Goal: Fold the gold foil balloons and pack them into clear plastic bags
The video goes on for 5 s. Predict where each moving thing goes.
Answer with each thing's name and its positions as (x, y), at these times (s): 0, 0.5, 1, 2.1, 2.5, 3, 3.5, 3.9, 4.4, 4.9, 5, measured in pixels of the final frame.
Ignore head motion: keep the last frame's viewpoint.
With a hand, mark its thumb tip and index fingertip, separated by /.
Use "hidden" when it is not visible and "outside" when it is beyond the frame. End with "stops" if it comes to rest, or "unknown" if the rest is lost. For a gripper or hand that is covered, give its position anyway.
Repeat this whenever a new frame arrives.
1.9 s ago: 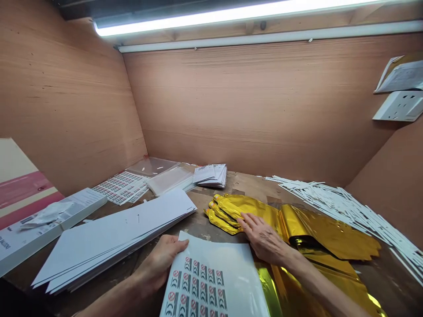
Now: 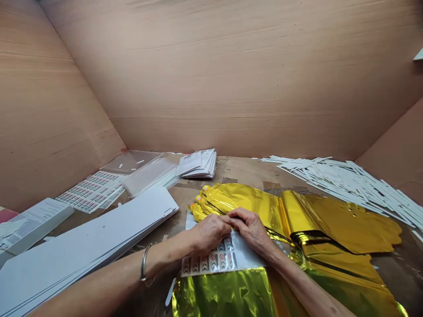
gold foil balloon: (250, 201) (250, 201) (250, 201) (254, 200) (255, 200) (256, 200) (253, 202) (257, 201) (274, 181) (341, 219) (341, 219)
left hand: (227, 234)/(226, 245) (226, 233)/(227, 239) (225, 246)/(231, 238) (212, 189)/(209, 192) (212, 192)/(209, 195) (209, 200)/(207, 202) (205, 195)/(213, 196) (202, 191)/(213, 179) (206, 211)/(211, 213) (216, 238)/(210, 242) (217, 235)/(212, 239)
right hand: (234, 219)/(227, 221) (232, 217)/(227, 219) (233, 218)/(227, 219) (227, 202)/(222, 202) (226, 200)/(223, 203) (224, 200)/(216, 197) (212, 203)/(211, 204) (213, 189)/(217, 195) (279, 168)/(278, 175) (281, 229)/(277, 232) (239, 242)/(240, 243)

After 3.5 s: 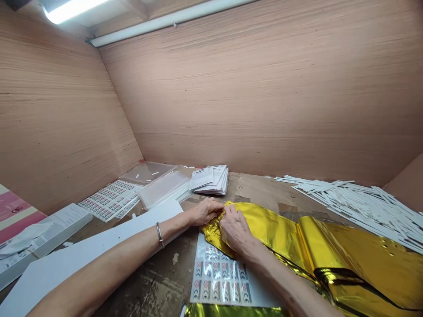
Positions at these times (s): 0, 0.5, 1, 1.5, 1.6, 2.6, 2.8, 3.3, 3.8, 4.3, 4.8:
gold foil balloon: (268, 225) (271, 224) (290, 203) (374, 256) stops
gold foil balloon: hidden hidden (257, 235) (257, 235) (257, 235) (257, 235) (257, 235) (257, 235) (257, 235) (257, 235) (261, 225)
left hand: (218, 213)/(225, 215) (215, 209)/(227, 197) (218, 231)/(223, 234) (228, 263)/(222, 267) (230, 260)/(224, 264) (227, 273)/(226, 276) (229, 264)/(227, 268) (225, 266)/(221, 274) (232, 268)/(228, 272) (217, 236)/(221, 241) (220, 202)/(221, 208)
right hand: (225, 223)/(223, 223) (226, 208)/(229, 214) (298, 192)/(296, 198) (302, 262)/(298, 264) (255, 271)/(255, 273) (242, 279)/(246, 291) (243, 280)/(246, 292) (244, 280)/(245, 291) (244, 282)/(241, 287) (243, 283)/(243, 290) (244, 224)/(241, 226)

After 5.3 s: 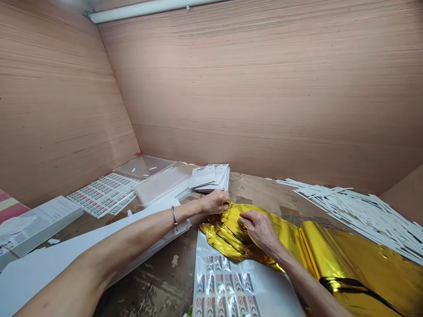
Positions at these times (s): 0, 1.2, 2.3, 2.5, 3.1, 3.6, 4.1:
gold foil balloon: (272, 226) (268, 230) (359, 263) (384, 272) stops
left hand: (226, 206)/(224, 210) (213, 217)/(225, 222) (224, 254)/(218, 260) (219, 270)/(214, 280) (225, 283)/(221, 290) (215, 234)/(219, 239) (223, 216)/(223, 219)
right hand: (243, 218)/(239, 218) (224, 225)/(223, 226) unknown

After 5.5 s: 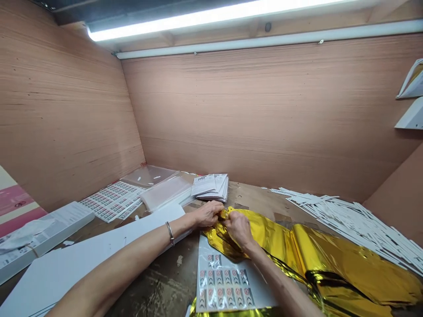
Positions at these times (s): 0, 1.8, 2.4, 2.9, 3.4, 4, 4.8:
gold foil balloon: (266, 232) (354, 263) stops
gold foil balloon: hidden (258, 231) (258, 231) (258, 231) (267, 227) (265, 230) (267, 232)
left hand: (215, 215)/(222, 216) (215, 264)/(207, 270) (216, 278)/(213, 281) (219, 211)/(219, 216) unknown
right hand: (228, 221)/(225, 223) (311, 255)/(307, 249) (234, 266)/(232, 271) (233, 261)/(231, 265) (247, 226)/(244, 228) (226, 229)/(228, 227) (231, 208)/(233, 217)

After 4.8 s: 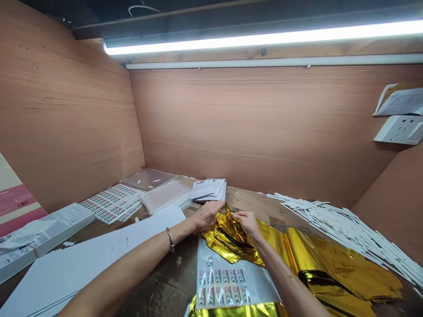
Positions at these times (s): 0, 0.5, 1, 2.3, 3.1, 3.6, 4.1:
gold foil balloon: (263, 234) (298, 247) (347, 265) stops
gold foil balloon: hidden (253, 235) (253, 235) (253, 235) (253, 235) (261, 231) (264, 232)
left hand: (215, 217)/(226, 209) (217, 237)/(217, 240) (206, 266)/(201, 273) (207, 267)/(205, 272) (202, 233)/(206, 239) (221, 224)/(219, 230) unknown

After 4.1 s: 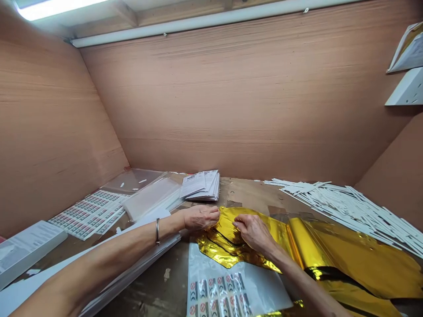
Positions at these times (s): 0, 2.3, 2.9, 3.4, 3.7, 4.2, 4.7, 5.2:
gold foil balloon: (263, 225) (352, 252) stops
right hand: (236, 222)/(238, 231) (402, 271)/(406, 283) (256, 295)/(257, 303) (264, 296)/(260, 306) (259, 294)/(258, 305) (260, 295)/(258, 305) (261, 295)/(260, 305) (260, 293)/(259, 298)

